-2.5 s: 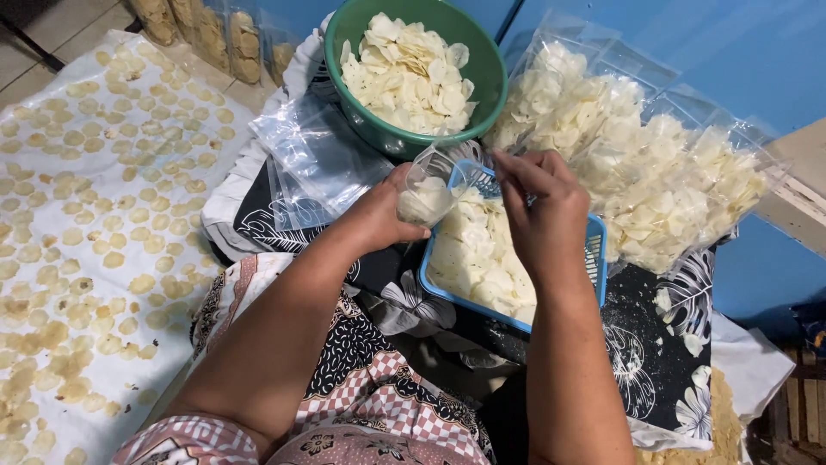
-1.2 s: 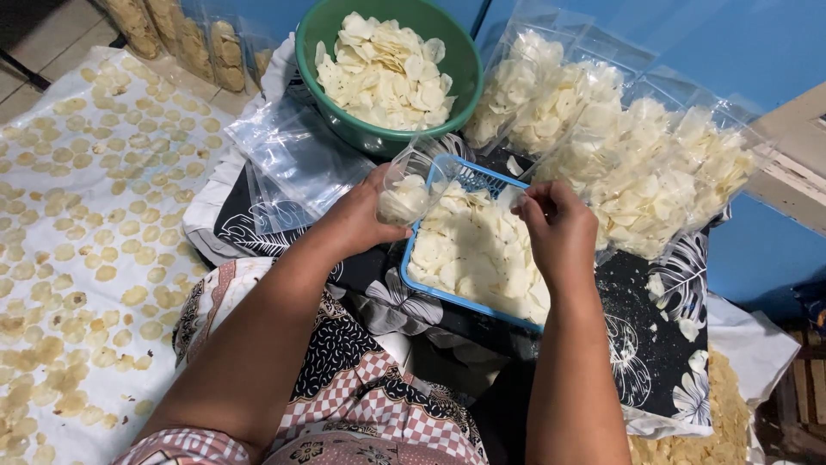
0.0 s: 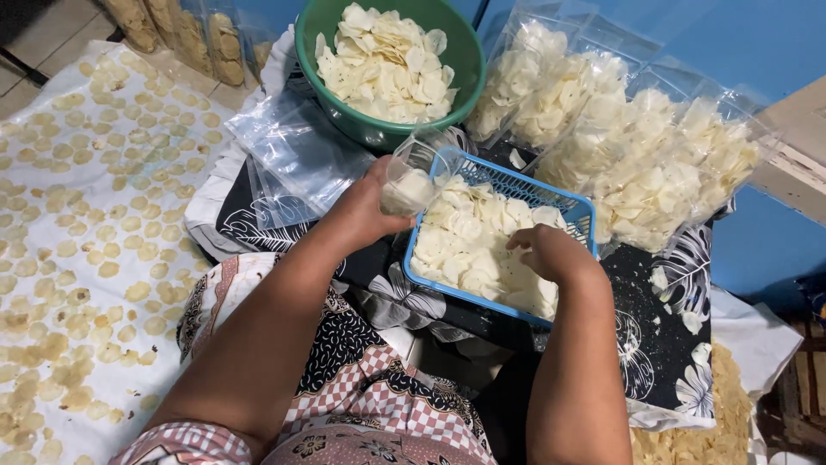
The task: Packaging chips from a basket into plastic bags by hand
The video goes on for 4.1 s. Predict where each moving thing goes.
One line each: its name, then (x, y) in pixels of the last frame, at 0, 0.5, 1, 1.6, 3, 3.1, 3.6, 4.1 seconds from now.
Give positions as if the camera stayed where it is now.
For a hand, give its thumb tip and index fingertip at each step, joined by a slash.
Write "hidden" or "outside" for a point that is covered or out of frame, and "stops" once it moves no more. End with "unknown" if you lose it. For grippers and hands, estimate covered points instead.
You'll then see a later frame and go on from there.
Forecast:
right hand: (525, 258)/(516, 250) (528, 265)/(522, 262) (533, 211)/(529, 204) (417, 170)/(413, 171) (490, 238)/(487, 225) (490, 238)/(486, 228) (492, 234)/(488, 230) (497, 175)/(501, 165)

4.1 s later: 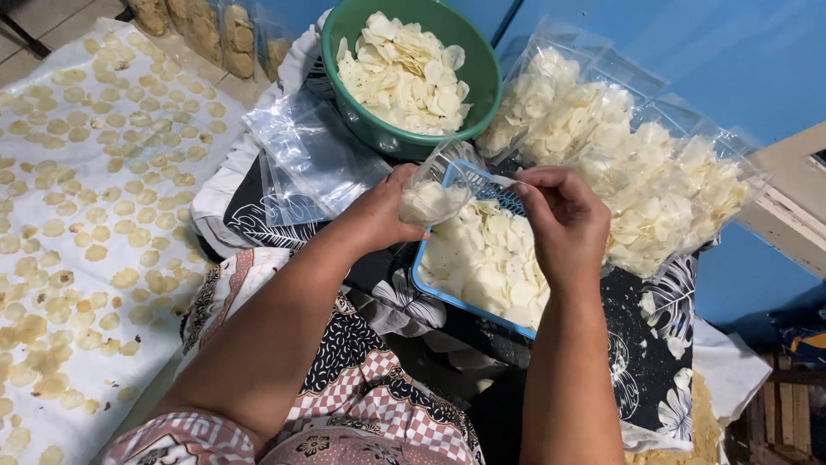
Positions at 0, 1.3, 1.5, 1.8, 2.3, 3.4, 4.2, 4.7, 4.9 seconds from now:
left hand: (429, 238)/(415, 170) (427, 221)/(412, 155) (427, 229)/(415, 161) stops
right hand: (519, 188)/(523, 179) (499, 279)/(501, 263) (504, 267)/(509, 251) (536, 211)/(556, 191) (470, 187)/(482, 164) (506, 257)/(505, 254) (517, 242)/(515, 222) (524, 241)/(518, 224) (526, 236)/(521, 224)

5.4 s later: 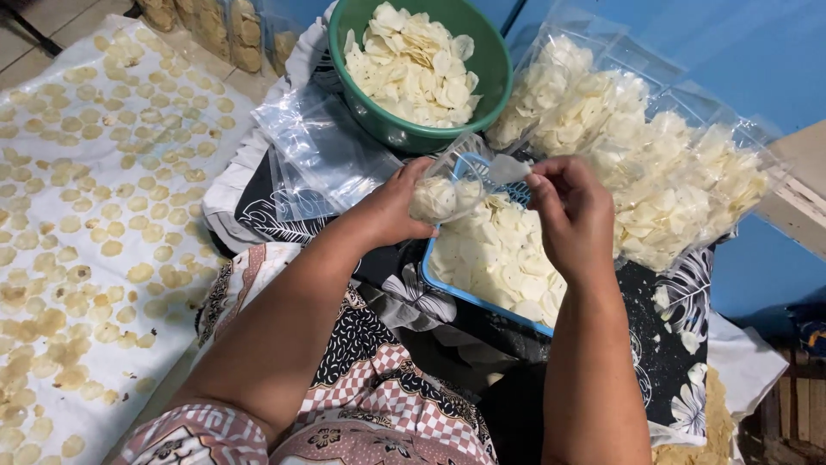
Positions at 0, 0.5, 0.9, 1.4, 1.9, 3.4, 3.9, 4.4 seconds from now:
clear plastic bag of chips: (439, 195) (439, 196) (443, 195) (420, 186) (427, 183) (433, 182) (434, 184) (440, 183)
pale round chip: (507, 169) (454, 191) hidden hidden hidden hidden hidden hidden
left hand: (433, 232)/(428, 160) (437, 238)/(431, 160) (452, 234)/(441, 138) (429, 189)/(418, 128) (438, 189)/(417, 126) (446, 206)/(432, 129) (448, 207)/(434, 130) (454, 216)/(438, 132)
right hand: (530, 178)/(529, 173) (472, 178)/(469, 182) (490, 188)/(469, 171) (561, 211)/(548, 195) (521, 242)/(517, 232) (506, 235)/(497, 230) (526, 227)/(520, 219) (533, 164)/(540, 151)

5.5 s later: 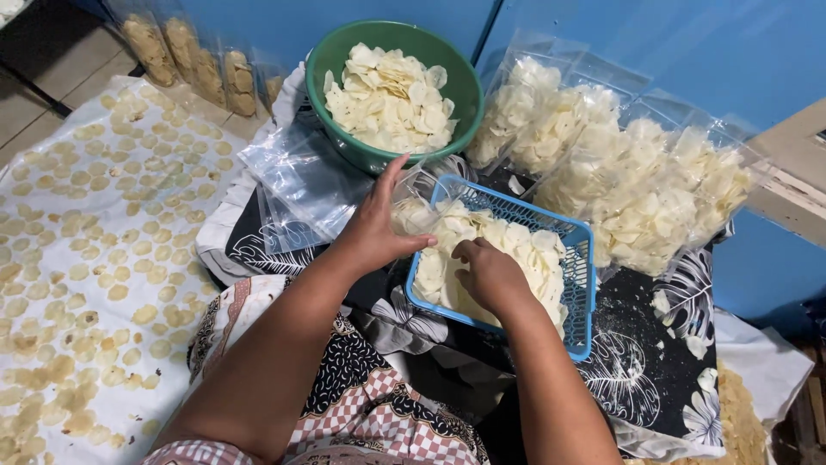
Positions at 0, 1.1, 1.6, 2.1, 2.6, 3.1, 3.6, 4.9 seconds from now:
right hand: (461, 277)/(458, 259) (515, 193)/(520, 187) (465, 183)/(460, 175) (465, 281)/(459, 267) (459, 263)/(451, 262) (494, 194)/(496, 184) (455, 184)/(436, 173) (490, 268)/(490, 254)

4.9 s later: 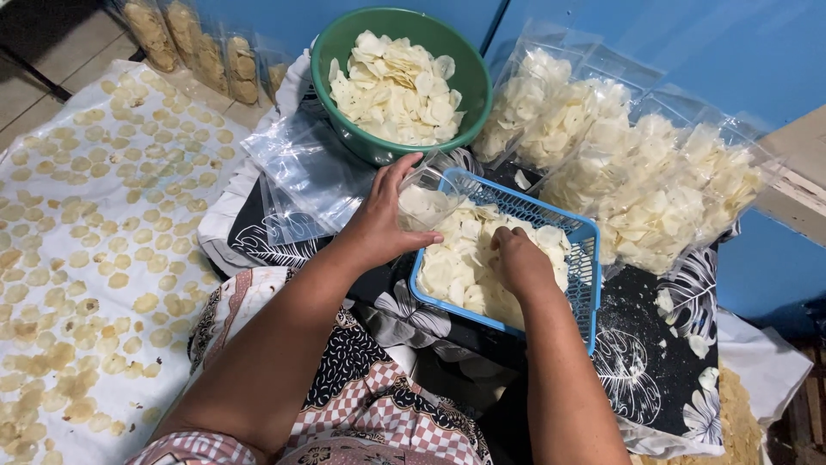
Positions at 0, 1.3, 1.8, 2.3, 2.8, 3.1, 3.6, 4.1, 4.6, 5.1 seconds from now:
pale round chip: hidden hidden hidden hidden (526, 235) (517, 208) hidden hidden hidden hidden
right hand: (496, 264)/(495, 250) (460, 183)/(464, 177) (505, 213)/(503, 207) (471, 285)/(464, 257) (530, 242)/(527, 239) (531, 217)/(533, 213) (448, 201)/(443, 199) (440, 204)/(437, 214) (438, 211)/(438, 221) (504, 200)/(489, 189)

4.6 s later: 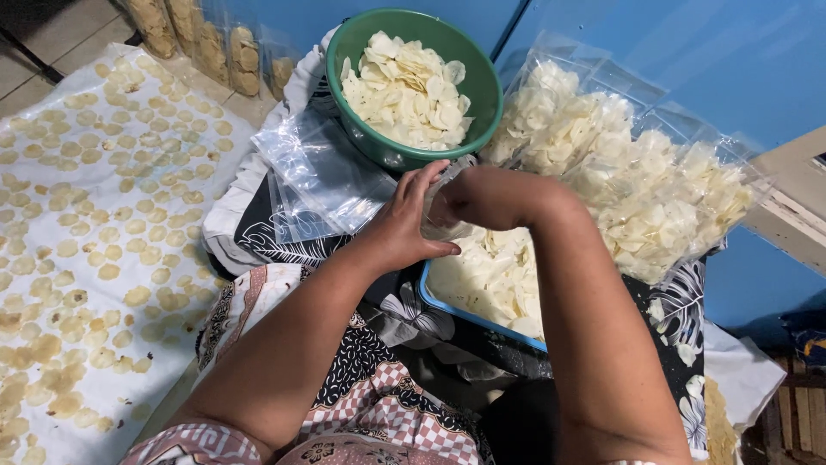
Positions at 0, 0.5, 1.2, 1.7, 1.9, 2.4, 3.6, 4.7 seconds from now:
clear plastic bag of chips: (440, 211) (445, 208) (446, 208) (447, 209) (445, 211) (427, 200) (390, 207) (462, 257)
left hand: (455, 254)/(446, 162) (454, 249)/(443, 159) (457, 249)/(444, 161) (454, 251)/(446, 161) (452, 253)/(445, 162) (435, 232)/(424, 157) (333, 177)/(355, 96) (480, 250)/(486, 201)
right hand: (454, 215)/(452, 225) (518, 207)/(504, 195) (500, 250)/(497, 244) (503, 200)/(489, 191) (474, 204)/(456, 200) (516, 219)/(497, 211) (444, 247)/(423, 230) (513, 250)/(520, 246)

